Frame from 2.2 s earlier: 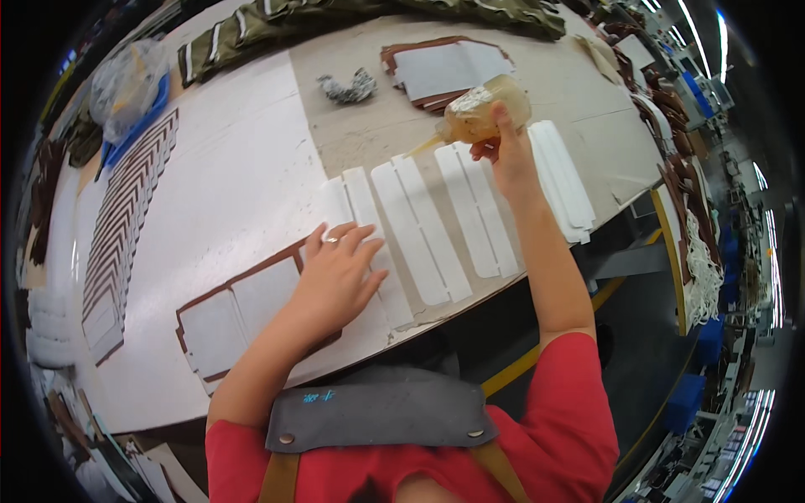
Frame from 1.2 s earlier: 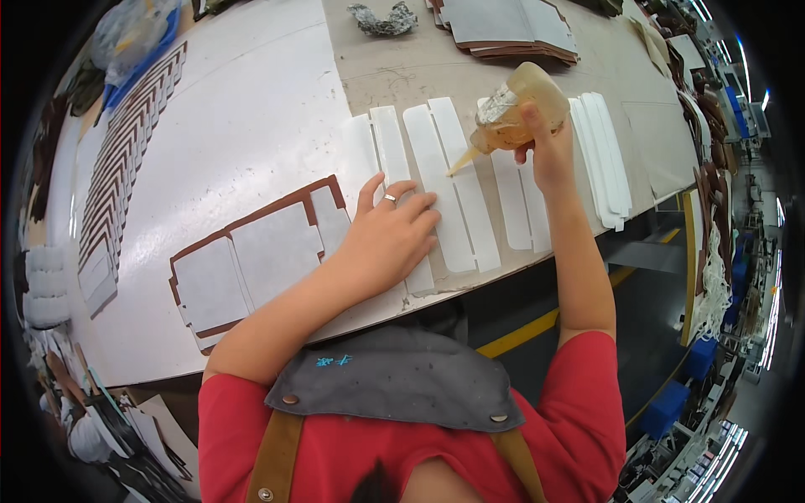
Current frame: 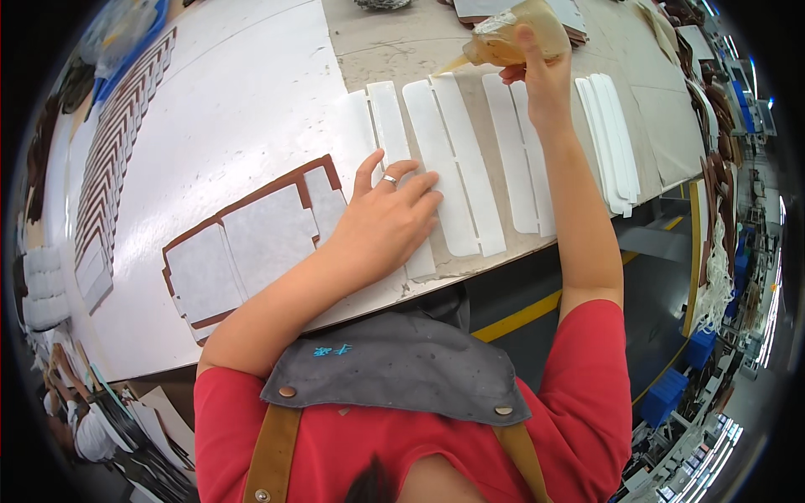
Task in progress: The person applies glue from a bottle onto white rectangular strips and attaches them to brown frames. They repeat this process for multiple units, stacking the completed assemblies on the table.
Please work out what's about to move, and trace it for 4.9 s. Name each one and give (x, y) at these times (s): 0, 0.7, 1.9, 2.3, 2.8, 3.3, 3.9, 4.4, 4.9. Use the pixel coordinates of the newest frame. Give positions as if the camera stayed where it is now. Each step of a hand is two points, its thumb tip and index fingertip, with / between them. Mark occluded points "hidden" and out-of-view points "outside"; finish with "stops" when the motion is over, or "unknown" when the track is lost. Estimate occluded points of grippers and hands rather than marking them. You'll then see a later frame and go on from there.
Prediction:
glue squeeze bottle: (516, 35) (561, 177) (531, 43) (553, 88) (578, 175) (590, 75) (587, 84) (603, 166) (595, 67)
left hand: (425, 222)/(432, 199) (420, 217)/(430, 196) (425, 218)/(433, 199) (423, 218)/(431, 198) (419, 213)/(427, 195) (458, 211)/(462, 193) (485, 212)/(493, 189) stops
right hand: (521, 28)/(514, 29) (567, 199)/(568, 146) (530, 44)/(550, 34) (562, 84)/(562, 74) (588, 179)/(587, 153) (603, 75)/(592, 63) (596, 78)/(587, 75) (615, 166)/(609, 149) (604, 62)/(594, 60)

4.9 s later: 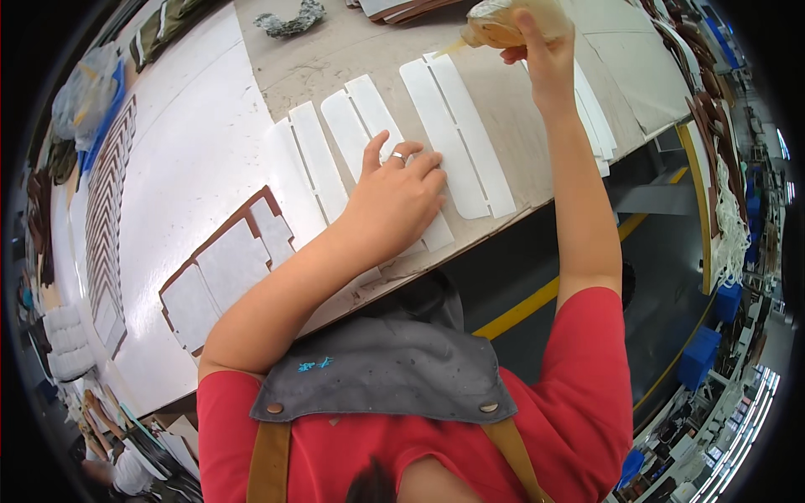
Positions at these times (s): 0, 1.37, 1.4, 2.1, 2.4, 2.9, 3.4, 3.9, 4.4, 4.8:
glue squeeze bottle: (513, 19) (605, 175) (611, 168) (515, 22) (538, 48) (583, 130) (610, 130) (541, 140) stops
white slotted strip: (318, 199) (318, 199) (318, 199) (318, 199) (318, 199) (318, 199) (318, 199) (312, 206) (182, 243) (183, 284)
left hand: (432, 199)/(433, 179) (432, 196)/(432, 176) (433, 197)/(433, 176) (435, 202)/(441, 183) (435, 199)/(441, 181) (433, 192)/(439, 175) (360, 214)/(352, 196) (334, 279)/(335, 272) (156, 303)/(146, 278) (181, 323)/(172, 327)
right hand: (517, 10)/(513, 13) (598, 205)/(637, 148) (607, 194)/(642, 143) (511, 19)/(538, 12) (543, 46)/(557, 38) (591, 130)/(600, 121) (630, 118)/(610, 118) (525, 119)/(540, 86) (296, 162)/(312, 129) (270, 241)/(273, 198)

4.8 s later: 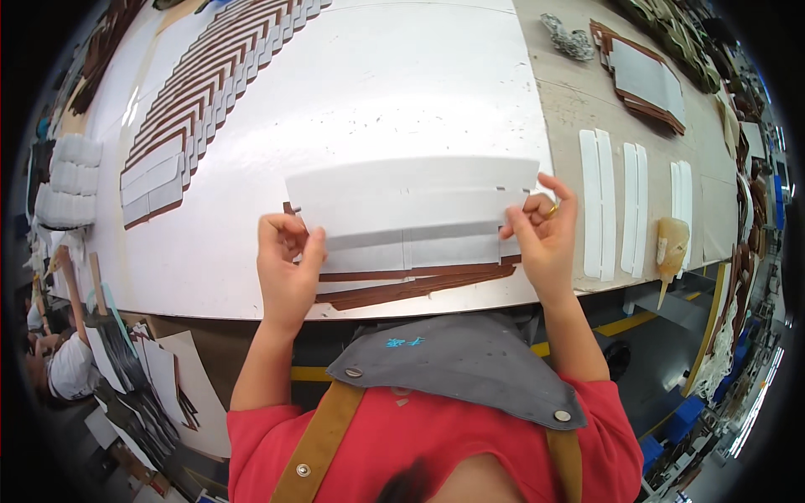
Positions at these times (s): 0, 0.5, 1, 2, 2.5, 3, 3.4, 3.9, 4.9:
white slotted strip: (409, 194) (405, 210) stops
left hand: (318, 231)/(300, 230) (316, 243)/(321, 214) (322, 244)/(325, 213) (340, 244)/(348, 216) (390, 247)/(404, 222) (391, 250)/(411, 225) (390, 252)/(411, 227) (391, 246)/(405, 215) (370, 248)/(376, 213)
right hand: (512, 210)/(533, 177) (491, 230)/(490, 207) (495, 233)/(490, 208) (477, 198)/(479, 176) (421, 185)/(418, 173) (420, 180)/(418, 176) (420, 184)/(416, 177) (426, 179)/(416, 169) (478, 219)/(466, 180)

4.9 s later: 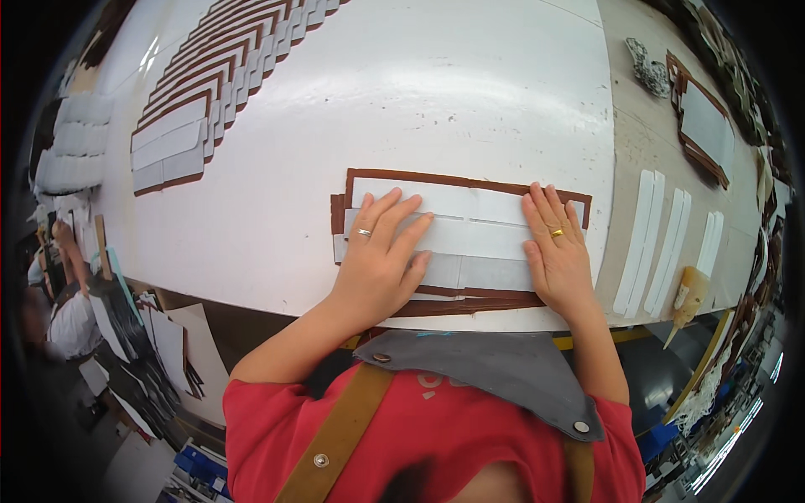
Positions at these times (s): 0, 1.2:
left hand: (417, 253)/(430, 219) (353, 217)/(337, 172)
right hand: (529, 240)/(525, 197) (492, 197)/(491, 185)

